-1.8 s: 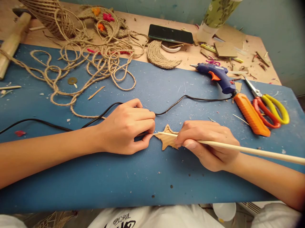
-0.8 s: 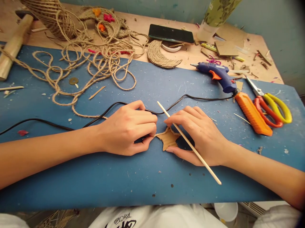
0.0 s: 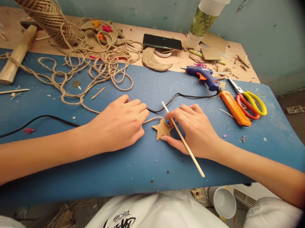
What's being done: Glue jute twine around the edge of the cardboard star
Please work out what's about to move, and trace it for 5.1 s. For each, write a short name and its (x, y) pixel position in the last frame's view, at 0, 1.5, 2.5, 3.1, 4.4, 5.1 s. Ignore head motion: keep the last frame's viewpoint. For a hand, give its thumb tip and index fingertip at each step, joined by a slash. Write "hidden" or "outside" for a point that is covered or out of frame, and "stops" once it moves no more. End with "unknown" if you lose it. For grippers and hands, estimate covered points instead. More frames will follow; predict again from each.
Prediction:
cardboard star: (162, 129) (158, 136) (161, 132) stops
long wooden stick: (183, 139) (213, 131) stops
blue hot glue gun: (203, 75) (209, 63) (200, 91) (191, 97) (189, 98) (188, 99)
loose strand of jute twine: (91, 110) (101, 111) stops
tangle of pink string: (201, 65) hidden (177, 102) (175, 103) stops
left hand: (142, 122)/(137, 125) (148, 135)/(158, 126) (150, 132)/(158, 126) (149, 130)/(156, 128) (151, 130)/(156, 126) (152, 130)/(156, 125)
right hand: (161, 136)/(168, 123) (210, 68)/(213, 75) (198, 103)/(197, 98) (194, 107)/(196, 103) (194, 106)/(193, 103) (191, 105)/(190, 103)

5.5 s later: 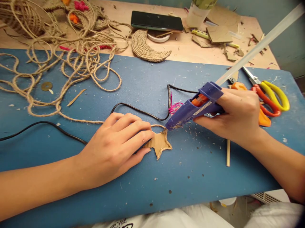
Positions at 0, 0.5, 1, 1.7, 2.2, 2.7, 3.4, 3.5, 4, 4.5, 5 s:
blue hot glue gun: (196, 106) (195, 107) (194, 107) (192, 107) (209, 96) (196, 105) (194, 107) (193, 107) (193, 106) (195, 105) (197, 105)
right hand: (196, 108)/(198, 107) (194, 108)/(197, 108) (192, 109)/(198, 110) (190, 111)/(193, 109) (204, 107)/(218, 110) (194, 110)/(201, 108) (190, 110)/(195, 107) (190, 110)/(195, 106) (190, 111)/(194, 107) (191, 110)/(195, 108) (193, 109)/(203, 109)

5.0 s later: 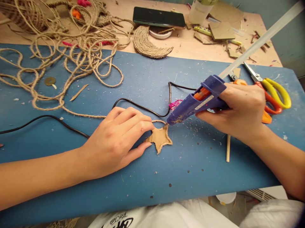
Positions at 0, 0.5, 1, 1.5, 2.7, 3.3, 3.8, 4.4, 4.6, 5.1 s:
cardboard star: (160, 137) (160, 137) (160, 138) (162, 150) (160, 144) (161, 142) stops
blue hot glue gun: (198, 100) (203, 99) (212, 78) (214, 46) (214, 50) stops
loose strand of jute twine: (85, 116) (85, 116) (85, 116) (85, 116) (83, 122) (84, 121) (89, 116) (87, 118) stops
tangle of pink string: (175, 104) (175, 104) (179, 93) (194, 66) (196, 59) stops
left hand: (148, 138)/(153, 132) (147, 138)/(154, 131) (148, 138)/(154, 132) (150, 145)/(156, 141) (148, 142)/(148, 145) (158, 149)/(153, 134) (155, 144)/(154, 140) (155, 143)/(150, 140) (155, 142)/(150, 140) (153, 142)/(152, 137)
right hand: (194, 105)/(204, 104) (199, 104)/(202, 100) (204, 94)/(224, 94) (211, 57)/(218, 61) (171, 151)/(173, 153) (171, 152)/(163, 122) (169, 152)/(164, 131) (172, 148)/(164, 130) (173, 148)/(166, 130) (173, 147)/(169, 132)

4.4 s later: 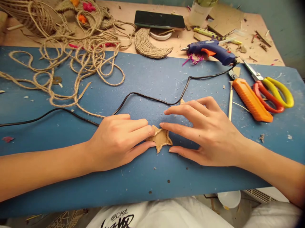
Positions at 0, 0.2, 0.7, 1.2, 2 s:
left hand: (154, 139)/(149, 137) (154, 138)/(149, 137) (153, 139)/(151, 134) (153, 139)/(155, 131) (152, 136)/(154, 134)

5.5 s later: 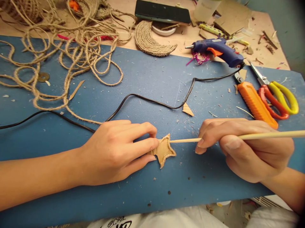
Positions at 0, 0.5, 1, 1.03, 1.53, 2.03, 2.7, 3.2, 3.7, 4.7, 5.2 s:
long wooden stick: (238, 137) (236, 142) (241, 145) (241, 145) hidden hidden hidden hidden hidden hidden hidden
left hand: (151, 151)/(156, 146) (152, 150)/(156, 146) (152, 151)/(156, 144) (152, 151)/(156, 144) (152, 151)/(156, 145) (151, 150)/(156, 145) (151, 149)/(156, 145) (151, 150)/(156, 146) (155, 152)/(158, 144) (154, 140)/(150, 144) (153, 140)/(157, 141)
right hand: (217, 142)/(207, 152) (213, 148)/(207, 159) unknown

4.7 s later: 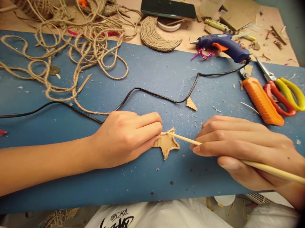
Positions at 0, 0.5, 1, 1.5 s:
long wooden stick: (238, 160) (240, 151) (241, 152) (242, 161)
left hand: (158, 132)/(154, 136) (157, 132)/(160, 134) (158, 134)/(159, 134) (158, 133)/(162, 135)
right hand: (216, 168)/(197, 158) (201, 193)/(183, 156) (212, 156)/(198, 156) (213, 162)/(195, 155)

